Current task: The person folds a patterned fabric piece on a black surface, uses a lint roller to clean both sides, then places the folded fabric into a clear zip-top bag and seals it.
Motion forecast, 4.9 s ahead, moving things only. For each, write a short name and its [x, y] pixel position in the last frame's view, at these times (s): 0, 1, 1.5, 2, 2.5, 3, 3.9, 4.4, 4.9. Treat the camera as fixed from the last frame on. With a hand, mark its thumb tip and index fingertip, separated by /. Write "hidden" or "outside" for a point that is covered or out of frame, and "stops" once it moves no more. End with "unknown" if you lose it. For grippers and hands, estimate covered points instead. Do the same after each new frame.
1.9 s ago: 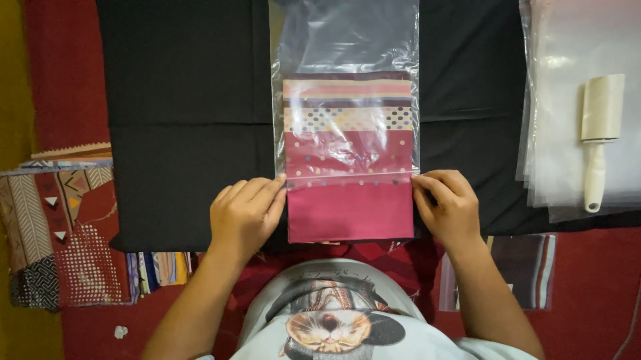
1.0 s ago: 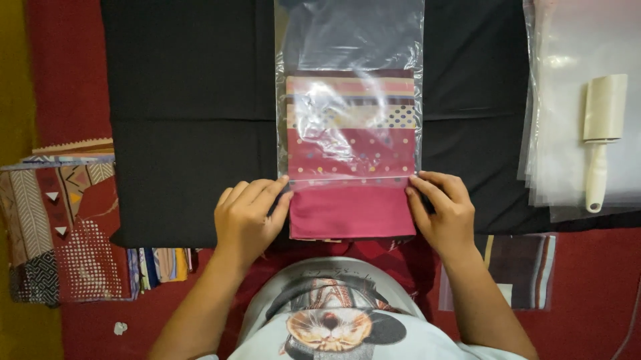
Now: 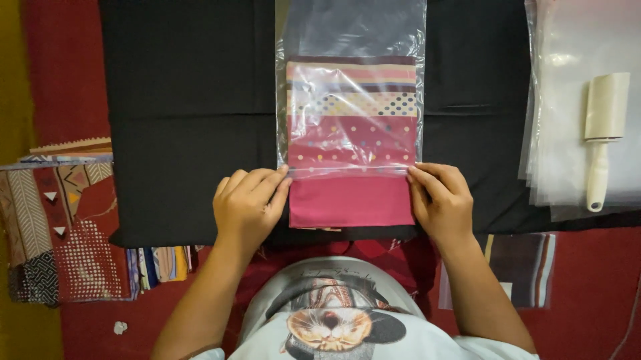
folded pink patterned fabric: [352, 142] [352, 146] [353, 147] [353, 147] [353, 147] [353, 145] [348, 136] [348, 122] [347, 114]
left hand: [286, 178]/[286, 173] [289, 185]/[285, 178] [294, 206]/[289, 187] [294, 203]/[288, 187] [319, 197]/[311, 185] [350, 182]/[356, 181] [350, 185]/[354, 181] [358, 191]/[357, 180] [359, 188]/[356, 178]
right hand: [411, 172]/[408, 169] [409, 176]/[408, 174] [416, 189]/[411, 182] [407, 210]/[412, 185] [404, 204]/[410, 185] [347, 230]/[342, 214] [325, 178]/[331, 128] [324, 177]/[330, 126] [328, 182]/[324, 140]

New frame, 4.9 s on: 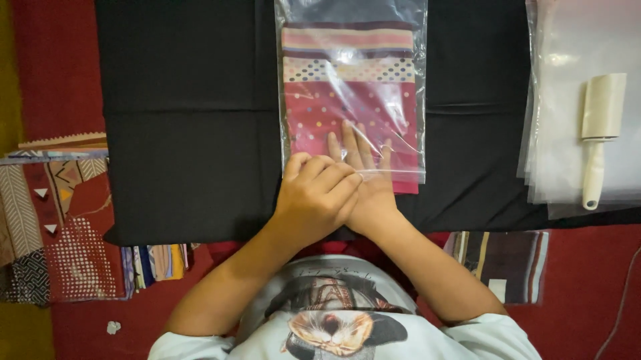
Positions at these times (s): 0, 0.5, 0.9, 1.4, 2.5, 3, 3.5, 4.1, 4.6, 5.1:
folded pink patterned fabric: [351, 108] [353, 86] [354, 83] [355, 74] stops
left hand: [365, 183]/[362, 172] [362, 181]/[361, 179] [358, 183]/[361, 176] [359, 183]/[362, 175] [353, 179]/[356, 181] [376, 188]/[377, 174] [376, 175]/[366, 174] [394, 160]/[391, 170] stops
right hand: [331, 177]/[327, 134] [331, 157]/[335, 110] [338, 209]/[344, 154] [333, 178]/[339, 132] [357, 228]/[351, 212] [411, 182]/[405, 173] [432, 180]/[425, 160] [429, 161]/[426, 158] [425, 163]/[426, 165] [420, 163]/[419, 162]

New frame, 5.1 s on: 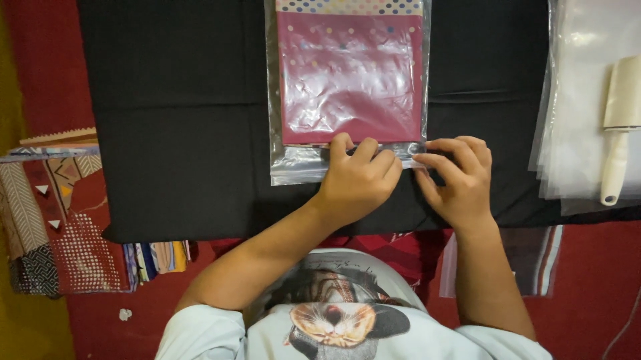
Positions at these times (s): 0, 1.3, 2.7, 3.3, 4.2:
left hand: [388, 156]/[387, 169] [381, 158]/[378, 174] [382, 155]/[379, 171] [360, 157]/[361, 173] [358, 156]/[360, 174]
right hand: [420, 159]/[419, 159] [411, 159]/[410, 165] [398, 159]/[397, 164] [398, 159]/[398, 166] [385, 158]/[385, 166]

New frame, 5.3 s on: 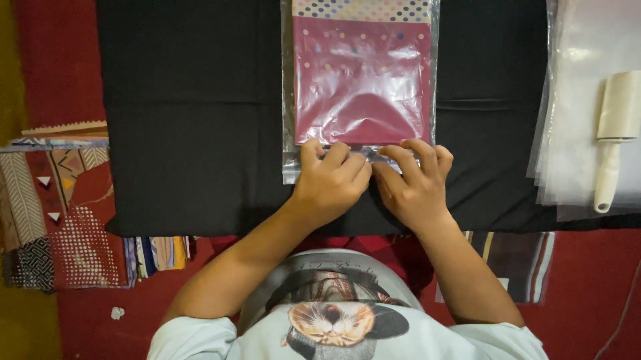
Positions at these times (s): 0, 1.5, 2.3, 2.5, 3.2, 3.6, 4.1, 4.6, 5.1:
clear zip-top bag: [360, 78] [358, 79] [358, 78] [358, 81] [369, 108] [375, 134] [376, 149] [363, 160] [369, 134]
folded pink patterned fabric: [362, 66] [362, 66] [362, 66] [361, 71] [369, 97] [372, 129] [374, 141] [359, 150] [367, 149]
left hand: [360, 158]/[359, 172] [339, 162]/[338, 173] [329, 164]/[333, 176] [322, 165]/[328, 174] [302, 186]/[297, 190] [309, 220]/[308, 185] [308, 206]/[308, 196] [303, 206]/[298, 192] [304, 146]/[295, 122]
right hand: [377, 160]/[377, 168] [367, 163]/[368, 171] [380, 167]/[379, 168] [408, 169]/[406, 171] [408, 201]/[408, 177] [432, 211]/[420, 206] [432, 239]/[431, 195] [430, 241]/[410, 202] [421, 157]/[441, 139]

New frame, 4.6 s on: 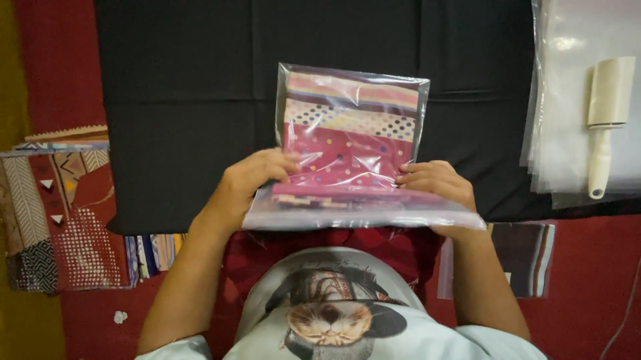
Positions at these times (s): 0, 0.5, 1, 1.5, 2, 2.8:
clear zip-top bag: [355, 150] [360, 125] [368, 119] [363, 105] [359, 104] [357, 109]
folded pink patterned fabric: [351, 142] [360, 141] [368, 136] [364, 124] [362, 123] [357, 127]
left hand: [296, 196]/[292, 183] [296, 139]/[287, 115] [303, 159]/[272, 82] [306, 127]/[289, 73] [349, 127]/[348, 77] [351, 134]/[346, 89]
right hand: [422, 227]/[402, 192] [413, 148]/[432, 129] [430, 141]/[456, 115] [419, 121]/[443, 95] [381, 129]/[383, 99] [350, 139]/[359, 94]

